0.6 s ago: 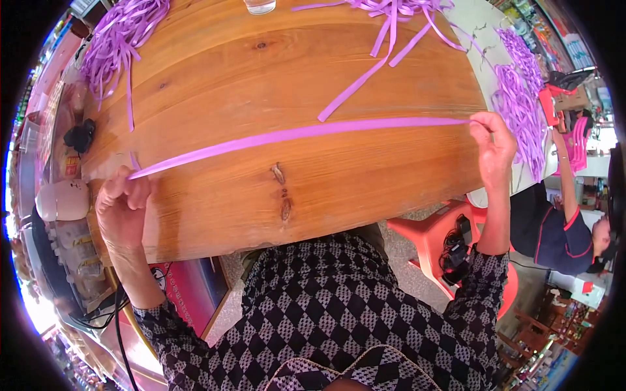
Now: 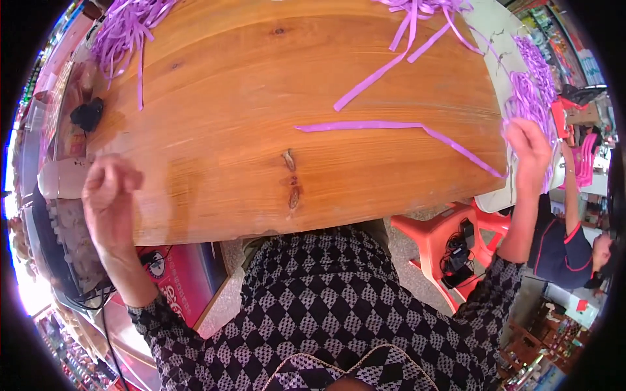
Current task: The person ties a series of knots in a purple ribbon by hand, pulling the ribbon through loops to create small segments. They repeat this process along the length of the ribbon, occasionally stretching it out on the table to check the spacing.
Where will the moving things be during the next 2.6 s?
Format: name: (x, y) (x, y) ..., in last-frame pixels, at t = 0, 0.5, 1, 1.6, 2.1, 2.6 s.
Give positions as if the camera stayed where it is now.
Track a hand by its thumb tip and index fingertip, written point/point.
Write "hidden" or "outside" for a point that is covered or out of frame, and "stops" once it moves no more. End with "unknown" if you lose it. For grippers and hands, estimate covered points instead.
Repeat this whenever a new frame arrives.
purple ribbon strip: (430, 131) (484, 139) (445, 145) (353, 181) (349, 184) (368, 178)
small purple bead: hidden hidden (311, 140) (275, 139) (271, 137) (251, 127)
left hand: (108, 173)/(120, 165) (264, 146)/(272, 144) (277, 107)/(291, 125) (273, 139)/(291, 121) (259, 136)/(279, 119) (240, 124)/(248, 120)
right hand: (512, 127)/(510, 121) (375, 127)/(368, 125) (311, 140)/(311, 136) (344, 87)/(333, 82) (317, 119)/(312, 113) (310, 72)/(305, 78)

